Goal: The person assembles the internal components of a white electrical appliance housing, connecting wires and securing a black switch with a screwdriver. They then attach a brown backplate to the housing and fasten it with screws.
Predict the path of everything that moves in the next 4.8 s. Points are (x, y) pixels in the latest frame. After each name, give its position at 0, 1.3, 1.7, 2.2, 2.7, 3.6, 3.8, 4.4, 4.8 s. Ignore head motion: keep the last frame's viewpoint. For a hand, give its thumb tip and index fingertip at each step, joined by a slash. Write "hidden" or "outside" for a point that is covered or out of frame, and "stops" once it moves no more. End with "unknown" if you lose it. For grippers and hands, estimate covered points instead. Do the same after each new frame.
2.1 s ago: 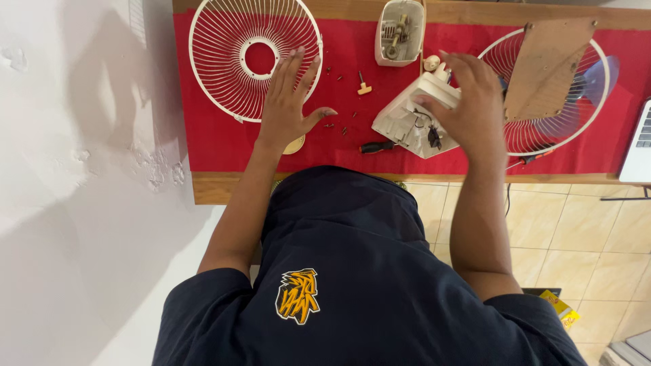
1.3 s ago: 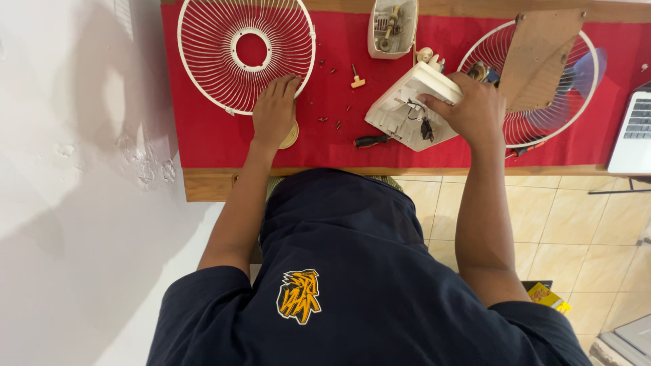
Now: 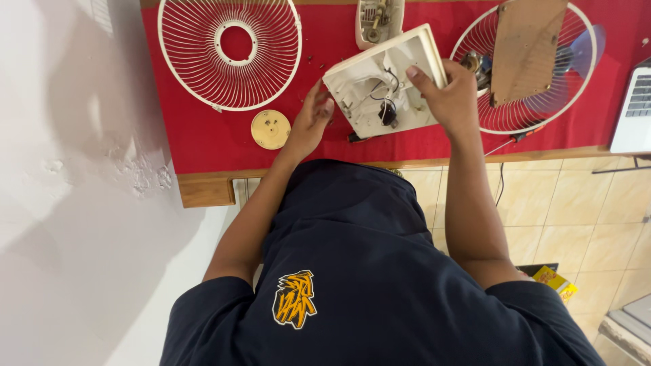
white plastic fan base housing: (384, 85) (410, 83) (422, 80) (416, 79) (411, 81) (401, 78) (396, 80) stops
black wired switch: (388, 112) (405, 111) (418, 103) (437, 103) (451, 76) (413, 53) (419, 53) (415, 49) (412, 50)
left hand: (329, 102)/(320, 79) (346, 79)/(346, 62) (354, 74)/(351, 54) (347, 77)/(348, 54) (347, 79)/(346, 56) (365, 96)/(360, 82) (365, 104)/(357, 91) (373, 121)/(362, 96) (378, 127)/(363, 97)
right hand: (410, 72)/(419, 79) (457, 67)/(480, 46) (409, 116)/(432, 97) (433, 111)/(450, 89) (462, 80)/(469, 56) (424, 69)/(419, 53) (422, 71)/(431, 51) (423, 63)/(428, 49) (422, 65)/(424, 51)

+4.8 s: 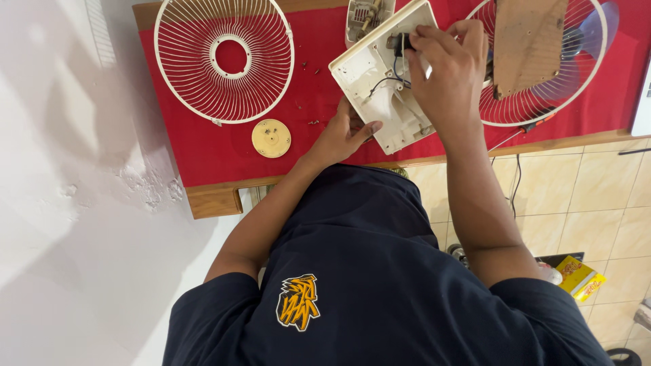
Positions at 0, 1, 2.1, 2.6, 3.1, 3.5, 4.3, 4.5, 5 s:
white plastic fan base housing: (391, 77) (398, 80) (396, 81) (400, 78) (405, 73) (402, 71) (410, 69) stops
left hand: (378, 124)/(361, 95) (396, 76)/(403, 6) (393, 77)/(384, 12) (394, 73)/(381, 10) (391, 69)/(384, 32) (389, 64)/(382, 27) (390, 67)/(385, 31) (387, 66)/(379, 29) (390, 68)/(381, 45)
right hand: (415, 58)/(416, 44) (414, 59)/(421, 39) (414, 64)/(417, 37) (415, 63)/(419, 33) (409, 56)/(422, 29) (407, 60)/(421, 43) (405, 65)/(402, 35) (399, 64)/(397, 29) (396, 68)/(399, 26)

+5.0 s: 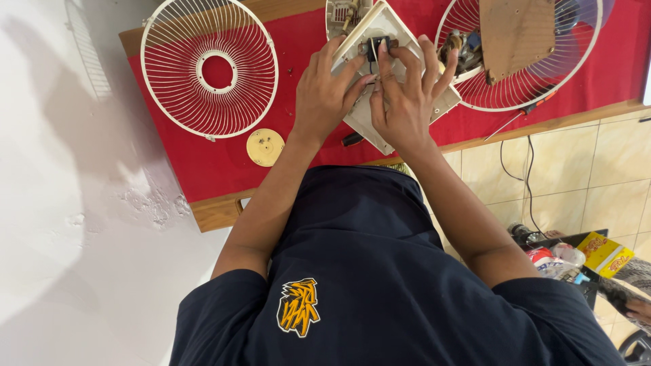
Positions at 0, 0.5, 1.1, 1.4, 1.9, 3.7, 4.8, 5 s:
white plastic fan base housing: (390, 77) (389, 78) (390, 77) (392, 76) (391, 78) (394, 92) (388, 83) (389, 85)
black wired switch: (378, 48) (378, 47) (379, 43) (378, 41) (379, 40) (391, 54) (392, 47) (393, 47)
left hand: (373, 78)/(360, 56) (374, 77)/(361, 55) (371, 76)/(373, 45) (370, 73)/(372, 41) (368, 69)/(378, 37) (375, 79)/(360, 42) (370, 79)/(362, 16) (370, 82)/(364, 17)
right hand: (378, 78)/(375, 38) (376, 92)/(382, 50) (376, 94)/(381, 45) (376, 93)/(383, 50) (385, 98)/(383, 50) (398, 71)/(404, 47) (398, 63)/(396, 39) (398, 63)/(400, 39)

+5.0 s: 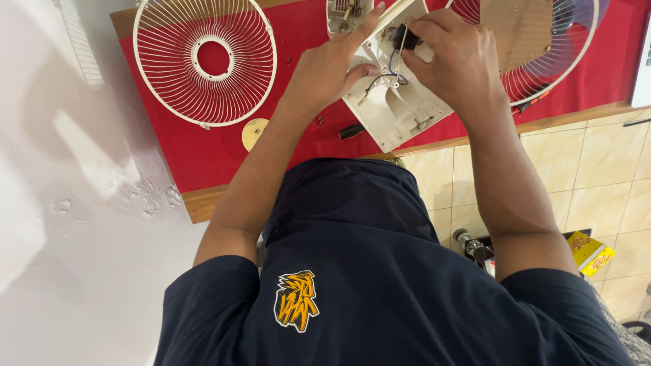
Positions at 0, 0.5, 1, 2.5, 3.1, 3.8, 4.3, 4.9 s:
white plastic fan base housing: (399, 77) (396, 78) (392, 80) (403, 80) (397, 82) (407, 80) (414, 78) (409, 82)
black wired switch: (406, 38) (402, 41) (396, 46) (408, 44) (383, 47) hidden hidden (402, 41)
small metal screw: hidden hidden hidden hidden hidden (450, 110) (459, 106) (422, 57)
left hand: (378, 73)/(377, 4) (379, 76)/(378, 8) (376, 78)/(376, 10) (409, 49)/(378, 37) (390, 51)/(367, 25) unknown
right hand: (410, 54)/(414, 29) (408, 56)/(407, 33) (404, 59)/(405, 41) (412, 59)/(410, 41) (454, 111)/(459, 110) (450, 107)/(453, 110) (459, 103)/(465, 102) (429, 59)/(440, 35)

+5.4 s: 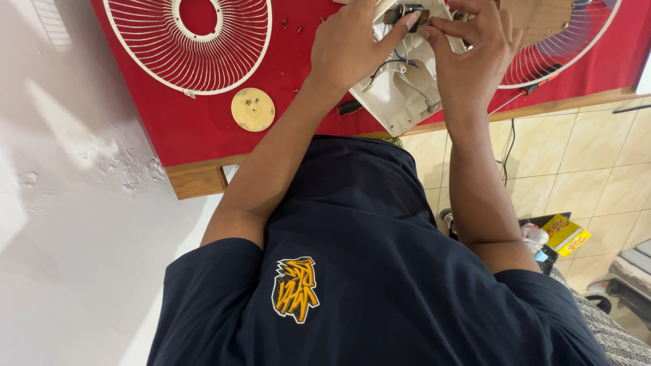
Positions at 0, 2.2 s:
left hand: (415, 19)/outside (396, 14)/(376, 13)
right hand: (428, 28)/(448, 10) (427, 19)/(418, 10)

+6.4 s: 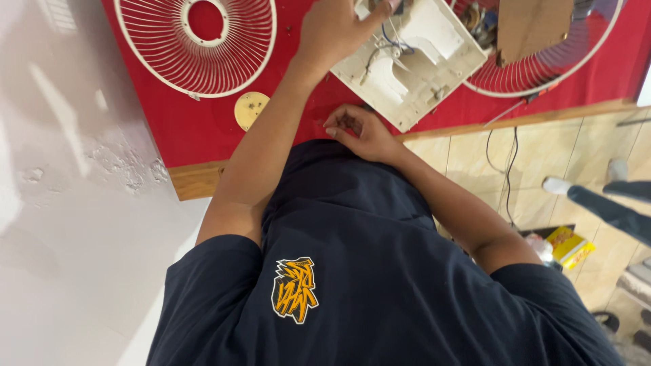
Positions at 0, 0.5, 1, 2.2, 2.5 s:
white plastic fan base housing: (407, 56) (409, 66) (411, 75) (397, 74) (395, 74)
black wired switch: (395, 6) hidden hidden (396, 27) (395, 28)
right hand: (327, 132)/(326, 126) (351, 135)/(349, 129) (443, 91)/(445, 94) (427, 34)/(421, 34) (418, 35)/(421, 32)

